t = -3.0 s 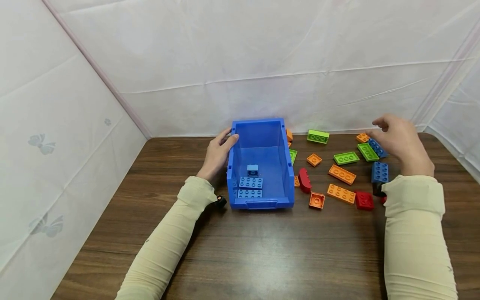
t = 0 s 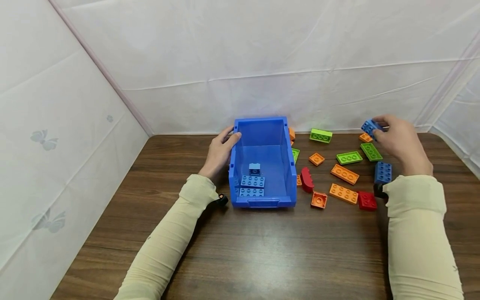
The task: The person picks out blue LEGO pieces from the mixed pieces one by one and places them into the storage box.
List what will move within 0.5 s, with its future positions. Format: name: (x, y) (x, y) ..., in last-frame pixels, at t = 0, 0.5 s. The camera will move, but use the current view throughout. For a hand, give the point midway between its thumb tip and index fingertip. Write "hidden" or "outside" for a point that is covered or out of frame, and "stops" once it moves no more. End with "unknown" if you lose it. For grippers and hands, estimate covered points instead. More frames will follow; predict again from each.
long blue LEGO brick: (372, 129) (365, 122)
right hand: (371, 125) (361, 118)

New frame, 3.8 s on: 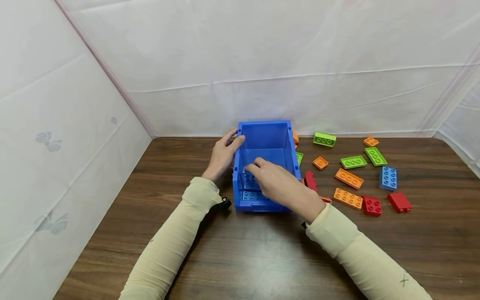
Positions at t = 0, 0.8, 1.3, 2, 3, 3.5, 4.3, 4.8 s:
right hand: (242, 174) (244, 176) (246, 175) (247, 177) (245, 177) (244, 179) (245, 174) (253, 165)

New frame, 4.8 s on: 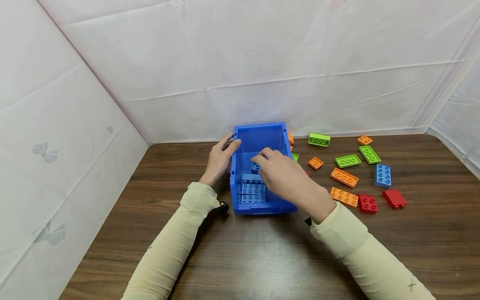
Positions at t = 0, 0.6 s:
right hand: (248, 167) (271, 152)

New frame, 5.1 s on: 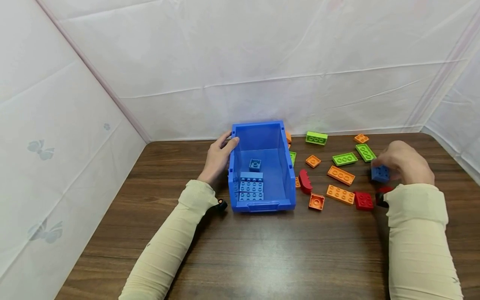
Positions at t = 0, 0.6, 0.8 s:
wide blue LEGO brick: (380, 172) (376, 160) (371, 153)
right hand: (376, 165) (370, 152) (365, 146)

